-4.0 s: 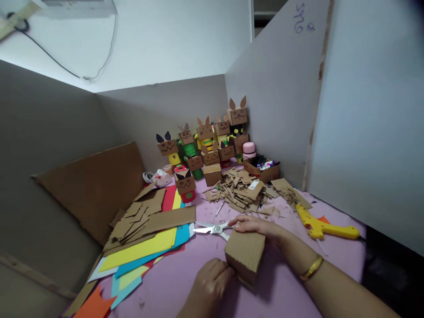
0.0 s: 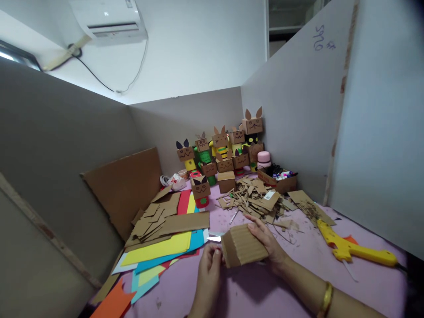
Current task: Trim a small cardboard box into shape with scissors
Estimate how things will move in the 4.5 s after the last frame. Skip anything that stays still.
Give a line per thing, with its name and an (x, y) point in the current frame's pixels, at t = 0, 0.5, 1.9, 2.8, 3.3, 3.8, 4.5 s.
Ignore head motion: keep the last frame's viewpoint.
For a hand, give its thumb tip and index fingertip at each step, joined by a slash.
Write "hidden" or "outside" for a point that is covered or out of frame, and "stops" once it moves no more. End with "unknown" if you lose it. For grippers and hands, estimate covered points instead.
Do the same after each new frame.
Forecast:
small brown cardboard box: (244, 246) (246, 244) (244, 247) (247, 242) (248, 242) (247, 263) (247, 262)
left hand: (220, 246)/(223, 254) (221, 249)/(223, 255) (220, 251)/(224, 255) (230, 273)/(235, 285) (219, 250)/(222, 247) (229, 260)/(231, 259) (222, 261)/(225, 268)
right hand: (249, 224)/(246, 216) (252, 222)/(248, 214) (249, 224)/(247, 215) (254, 220)/(250, 212) (255, 219)/(249, 212) (245, 243)/(240, 220) (243, 241)/(240, 221)

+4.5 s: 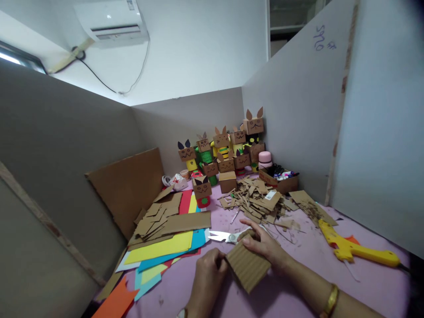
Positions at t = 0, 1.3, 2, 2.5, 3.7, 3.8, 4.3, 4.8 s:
small brown cardboard box: (248, 261) (247, 259) (246, 257) (246, 254) (246, 253) (247, 252) (248, 251) (249, 256)
left hand: (223, 260)/(226, 267) (224, 251)/(228, 255) (227, 258)/(232, 261) (222, 258)/(231, 257) unknown
right hand: (244, 241)/(241, 221) (247, 232)/(243, 222) (244, 234)/(242, 220) (246, 231)/(242, 220) (247, 228)/(244, 221) (248, 226)/(244, 220) (249, 226)/(246, 219) (248, 230)/(244, 221)

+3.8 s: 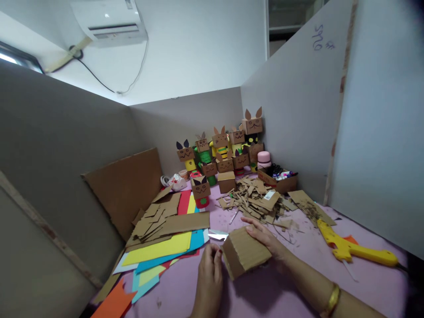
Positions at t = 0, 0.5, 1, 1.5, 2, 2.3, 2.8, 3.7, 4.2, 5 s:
small brown cardboard box: (245, 253) (247, 252) (247, 257) (247, 256) (245, 256) (248, 260) (256, 238) (255, 240) (251, 241) (248, 246)
left hand: (222, 249)/(223, 256) (224, 255)/(226, 248) (223, 255)/(226, 262) (221, 248)/(226, 257) (205, 244)/(208, 249) (201, 243)/(201, 245) (228, 262)/(232, 268) (227, 264)/(234, 271) (231, 261)/(231, 255) (231, 260)/(235, 257)
right hand: (247, 227)/(243, 220) (248, 226)/(244, 219) (247, 231)/(242, 221) (248, 227)/(242, 223) (247, 230)/(240, 223) (249, 229)/(241, 222) (259, 217)/(254, 213) (258, 220)/(252, 215) (255, 220)/(249, 216) (249, 226)/(247, 215)

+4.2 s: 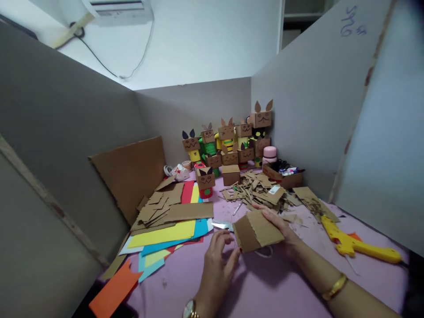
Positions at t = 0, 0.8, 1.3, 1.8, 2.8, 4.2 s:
small brown cardboard box: (256, 231) (253, 236) (251, 236) (255, 244) (221, 224) (198, 228)
white-handled scissors: (229, 227) (229, 227) (229, 227) (229, 227) (229, 227) (240, 227)
left hand: (236, 248)/(236, 243) (236, 248)/(239, 245) (233, 250)/(238, 256) (223, 230)/(225, 231) (207, 226)/(216, 216) (192, 228)/(191, 222)
right hand: (262, 211)/(254, 207) (256, 216)/(252, 206) (255, 217)/(251, 207) (258, 216)/(247, 210) (241, 238)/(237, 229) (251, 237)/(244, 225)

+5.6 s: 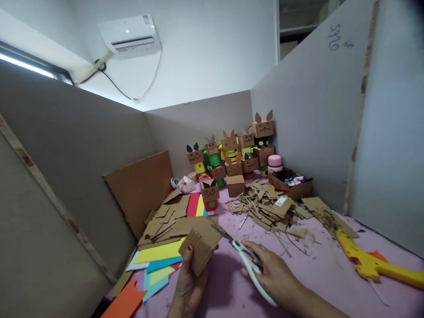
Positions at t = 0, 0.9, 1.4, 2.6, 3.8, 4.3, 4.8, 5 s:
small brown cardboard box: (199, 246) (200, 245) (204, 248) (206, 247) (209, 241) (235, 248) (232, 252) (220, 248)
white-handled scissors: (238, 247) (238, 248) (239, 247) (240, 246) (247, 239) (254, 232) (258, 230) (251, 233)
left hand: (195, 247)/(195, 235) (196, 246)/(195, 236) (200, 249)/(198, 238) (202, 249)/(203, 240) (211, 251)/(194, 233) (240, 269)/(234, 266) (226, 250)/(223, 238) (218, 249)/(219, 241)
right hand: (246, 273)/(241, 248) (246, 273)/(240, 255) (247, 274)/(242, 251) (248, 270)/(243, 252) (244, 252)/(242, 245) (254, 237)/(248, 240) (248, 250)/(253, 226) (246, 255)/(248, 230)

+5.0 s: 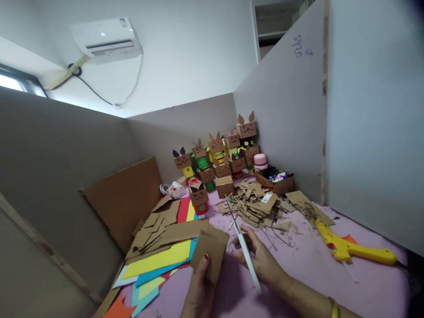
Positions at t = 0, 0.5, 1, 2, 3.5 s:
small brown cardboard box: (210, 253) (196, 252) (198, 252) stops
white-handled scissors: (239, 234) (228, 257) (227, 257) (229, 258) (242, 233)
left hand: (208, 254)/(209, 246) (195, 253)/(190, 241) (197, 256)/(193, 244) (200, 257)/(199, 245) (197, 257)/(193, 245)
right hand: (234, 257)/(236, 231) (239, 289)/(228, 258) (236, 289)/(227, 266) (235, 281)/(226, 259) (240, 239)/(235, 242)

